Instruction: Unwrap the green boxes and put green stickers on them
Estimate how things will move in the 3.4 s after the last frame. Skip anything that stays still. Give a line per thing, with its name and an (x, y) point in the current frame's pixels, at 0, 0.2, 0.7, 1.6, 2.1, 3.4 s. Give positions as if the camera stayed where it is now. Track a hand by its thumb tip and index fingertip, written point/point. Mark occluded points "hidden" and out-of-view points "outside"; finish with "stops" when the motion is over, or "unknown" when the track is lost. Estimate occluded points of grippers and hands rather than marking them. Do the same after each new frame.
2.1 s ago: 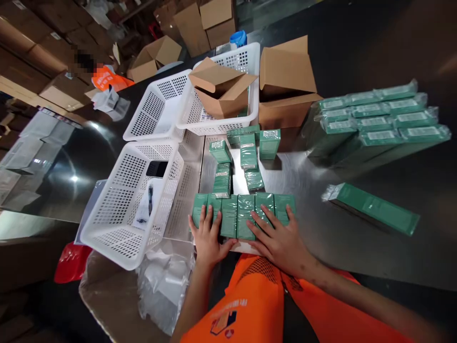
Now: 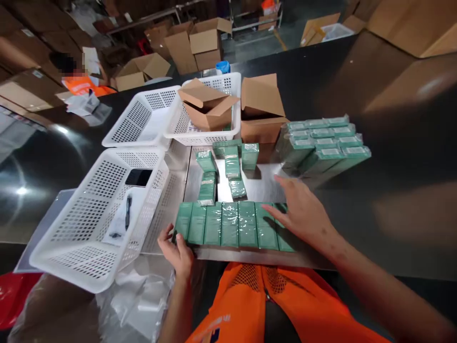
green wrapped box: (237, 189) (236, 188) (246, 186) (286, 217) (311, 219) hidden
green wrapped box: (232, 165) (232, 165) (238, 167) (325, 209) (344, 227) hidden
left hand: (179, 234)/(171, 226) (176, 235)/(170, 228) (178, 236)/(170, 230) (299, 224)/(273, 205) (320, 241)/(313, 210) (188, 254)/(184, 241)
right hand: (265, 204)/(272, 179) (232, 194)/(232, 170) (264, 183)/(252, 168) (359, 223)/(335, 222) (343, 254)/(346, 225) (206, 207)/(197, 199)

